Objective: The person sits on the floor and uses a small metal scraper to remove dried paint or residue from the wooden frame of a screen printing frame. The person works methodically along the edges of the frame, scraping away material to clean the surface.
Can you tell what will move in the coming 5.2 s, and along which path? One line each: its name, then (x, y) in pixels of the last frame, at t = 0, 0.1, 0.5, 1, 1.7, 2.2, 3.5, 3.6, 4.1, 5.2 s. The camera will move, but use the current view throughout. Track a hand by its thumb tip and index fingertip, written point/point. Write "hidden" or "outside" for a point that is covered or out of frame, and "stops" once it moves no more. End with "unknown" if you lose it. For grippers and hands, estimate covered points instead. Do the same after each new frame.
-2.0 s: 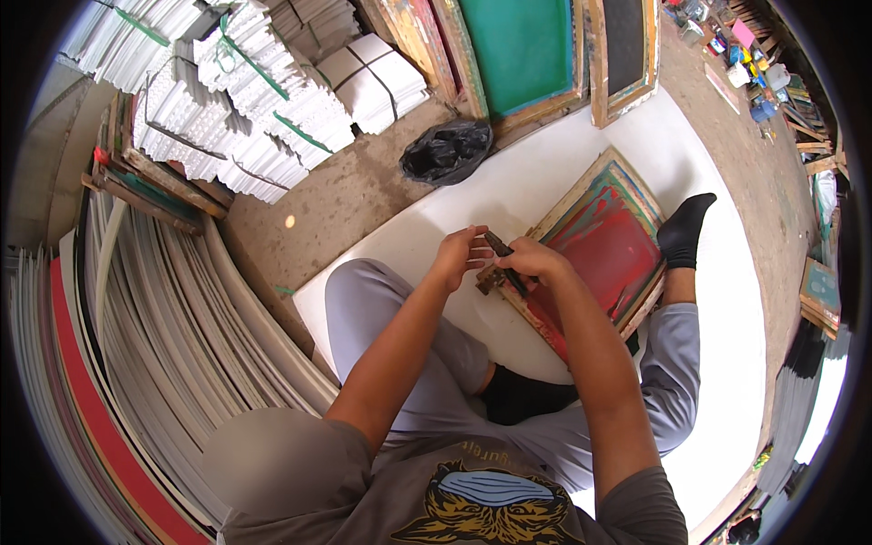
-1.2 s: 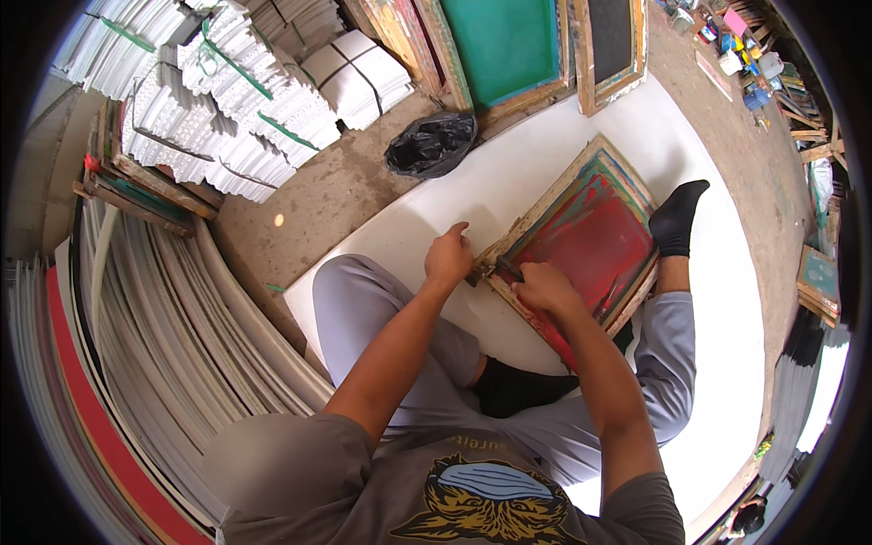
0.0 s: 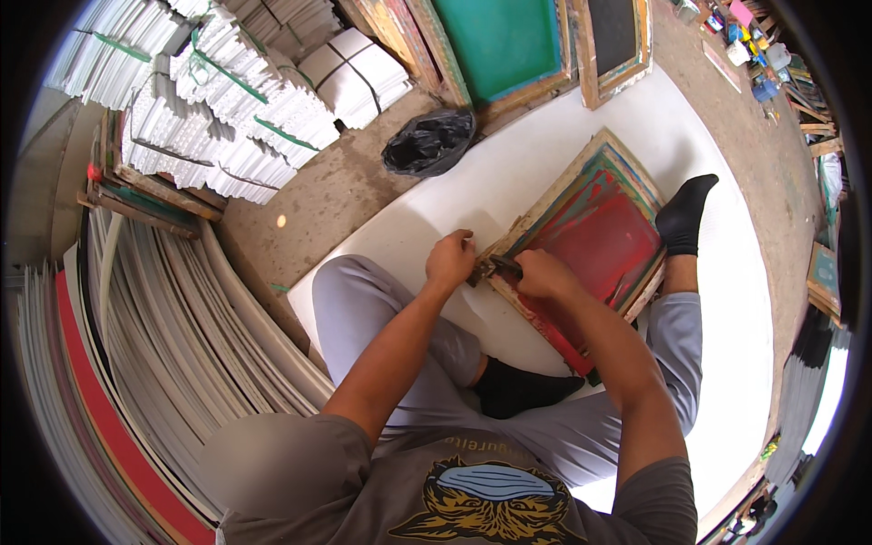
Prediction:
black-handled metal pliers: (512, 267) (512, 268) (512, 270) (514, 272) (526, 269) (501, 248) (519, 267) stops
left hand: (471, 241)/(469, 234) (470, 242)/(468, 234) (469, 242)/(466, 236) (468, 241)/(466, 235) (469, 238)/(466, 233) (475, 221)/(481, 235) (485, 262)/(484, 262) stops
right hand: (522, 280)/(520, 273) (523, 280)/(518, 273) (525, 284)/(520, 281) (521, 291)/(518, 286) (525, 291)/(523, 286) (494, 256)/(500, 265) (513, 280)/(523, 283) (515, 279)/(523, 284) (512, 274)/(514, 281) (514, 274)/(516, 282)

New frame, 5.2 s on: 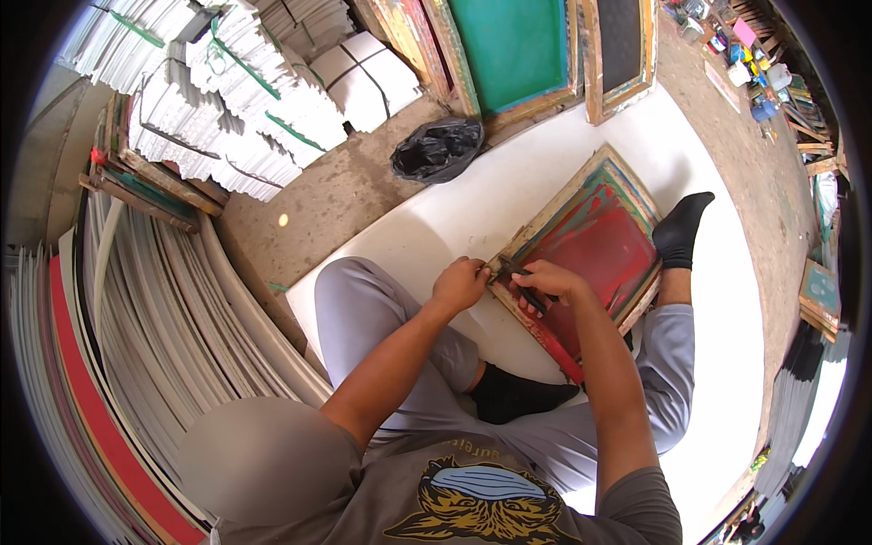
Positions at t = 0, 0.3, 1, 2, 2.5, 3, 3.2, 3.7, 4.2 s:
left hand: (487, 269)/(483, 269) (487, 270)/(483, 270) (480, 245)/(479, 255) (481, 243)/(471, 243) (482, 245)/(475, 245) (489, 244)/(483, 251) (486, 242)/(484, 256) (484, 243)/(473, 247) (483, 244)/(474, 248)
right hand: (514, 282)/(515, 290) (518, 295)/(517, 292) (513, 279)/(519, 275) (520, 286)/(528, 294) (525, 293)/(529, 288) (516, 280)/(525, 275) (504, 279)/(517, 274) (517, 280)/(529, 291) (519, 284)/(527, 291)

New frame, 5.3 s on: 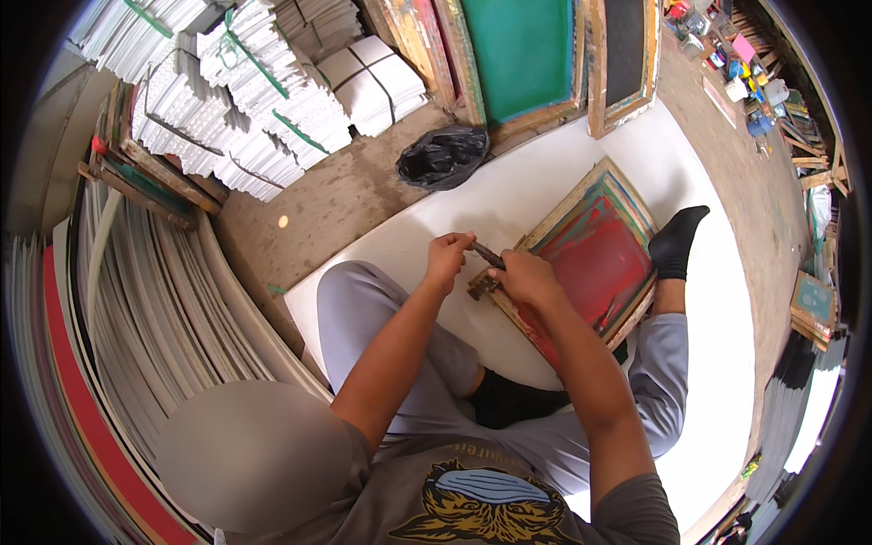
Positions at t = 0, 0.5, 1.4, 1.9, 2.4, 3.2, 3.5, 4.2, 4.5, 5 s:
black-handled metal pliers: (496, 262) (522, 256) (539, 276) (536, 281) (534, 278) (523, 276) (501, 277) (534, 270) stops
left hand: (471, 236)/(474, 241) (475, 278)/(494, 264) (467, 285)/(482, 263) (475, 267)/(477, 248) (497, 281)/(494, 264) (498, 278)/(493, 262) (487, 253)/(490, 263) (483, 259)/(473, 255) stops
right hand: (494, 271)/(508, 269) (514, 265)/(523, 270) (532, 283)/(541, 294) (528, 288)/(538, 297) (527, 293)/(532, 293) (529, 290)/(534, 280) (501, 288)/(514, 279) (525, 278)/(535, 285) (524, 277)/(535, 284) (523, 288)/(526, 284)

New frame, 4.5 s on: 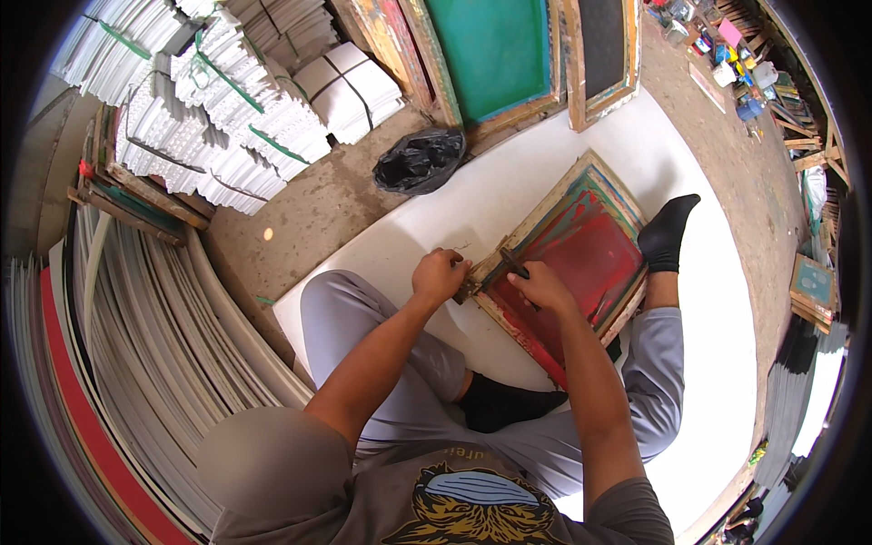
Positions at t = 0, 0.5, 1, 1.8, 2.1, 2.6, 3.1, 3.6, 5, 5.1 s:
black-handled metal pliers: (518, 268) (515, 272) (510, 266) (490, 270) (503, 274) (524, 273) (523, 269) (523, 270) (496, 275) (505, 275)
left hand: (468, 263)/(458, 260) (471, 264)/(462, 262) (475, 262)/(468, 261) (474, 248)/(474, 258) (468, 243)/(466, 257) (467, 253)/(456, 255) (471, 253)/(461, 258) (474, 256)/(462, 260) (476, 245)/(474, 256) (476, 245)/(474, 256)
right hand: (509, 278)/(521, 284) (509, 289)/(512, 285) (522, 282)/(521, 273) (496, 281)/(506, 270) (494, 284)/(502, 287) (515, 279)/(526, 291) (515, 275)/(525, 284) (516, 269)/(512, 282) (489, 287)/(497, 288) (497, 281)/(499, 290)

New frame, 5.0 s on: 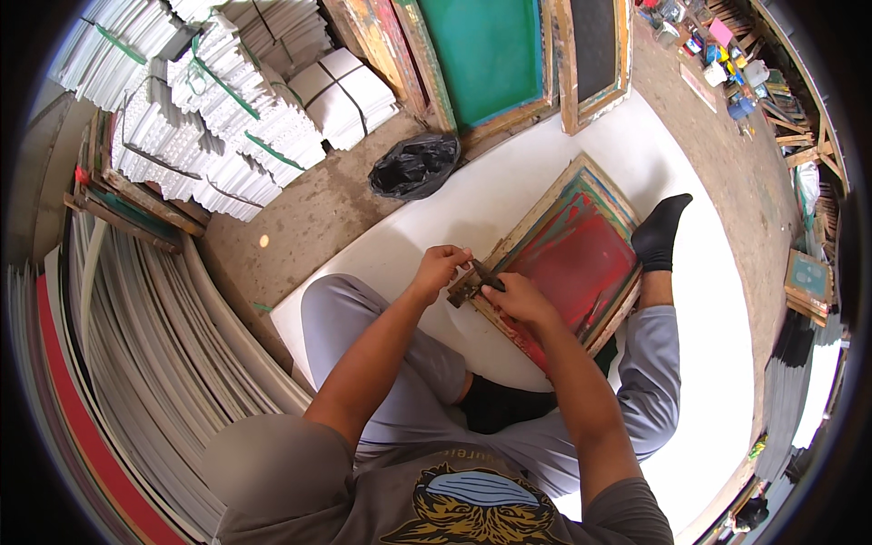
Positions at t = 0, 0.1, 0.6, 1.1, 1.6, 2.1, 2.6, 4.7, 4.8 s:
black-handled metal pliers: (490, 278) (499, 277) (501, 280) (529, 287) (534, 279) (528, 276) (527, 275) (540, 289) (541, 289)
left hand: (469, 249)/(468, 259) (469, 249)/(468, 259) (480, 257)/(475, 252) (522, 275)/(519, 293) (528, 262)/(529, 284) (524, 260)/(524, 279) (526, 265)/(527, 282) (520, 298)/(507, 252) (518, 298)/(506, 253)
right hand: (483, 290)/(492, 290) (491, 283)/(494, 292) (492, 280)/(493, 293) (523, 281)/(524, 300) (528, 277)/(532, 299) (520, 272)/(526, 293) (521, 271)/(529, 292) (542, 305)/(555, 301) (542, 305)/(554, 302)

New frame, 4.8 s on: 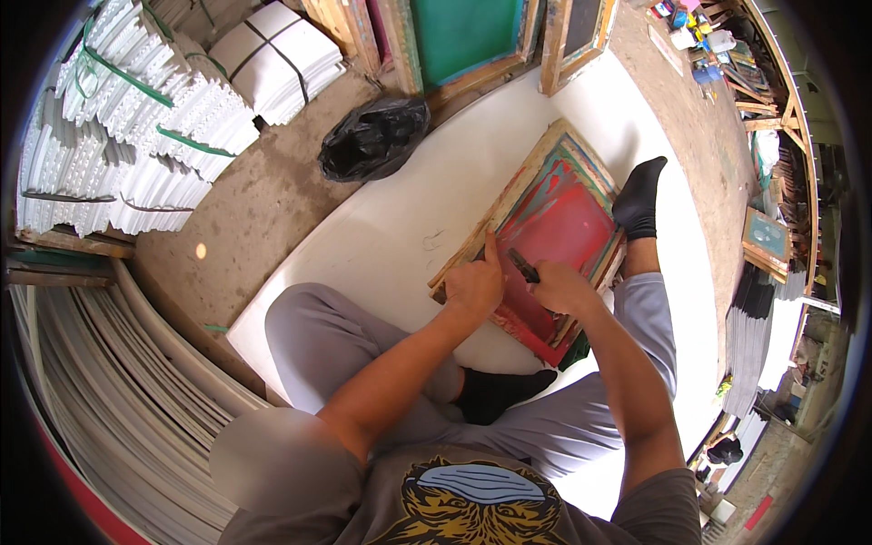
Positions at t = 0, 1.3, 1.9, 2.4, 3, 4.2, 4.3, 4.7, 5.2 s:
black-handled metal pliers: (526, 268) (493, 240) (493, 241) (485, 240) (462, 252) (498, 240) stops
left hand: (502, 279)/(485, 230) (472, 264)/(465, 251) (471, 261)/(464, 250) (470, 260)/(463, 250) (435, 231)/(443, 247) (460, 247)/(453, 240) stops
right hand: (529, 287)/(540, 281) (496, 257)/(505, 252) (491, 260)/(490, 261) (488, 255)/(489, 252) (467, 267)/(476, 259) (493, 248)/(506, 253) (493, 248)/(506, 254) (495, 250)/(506, 260) (498, 249)/(510, 260)

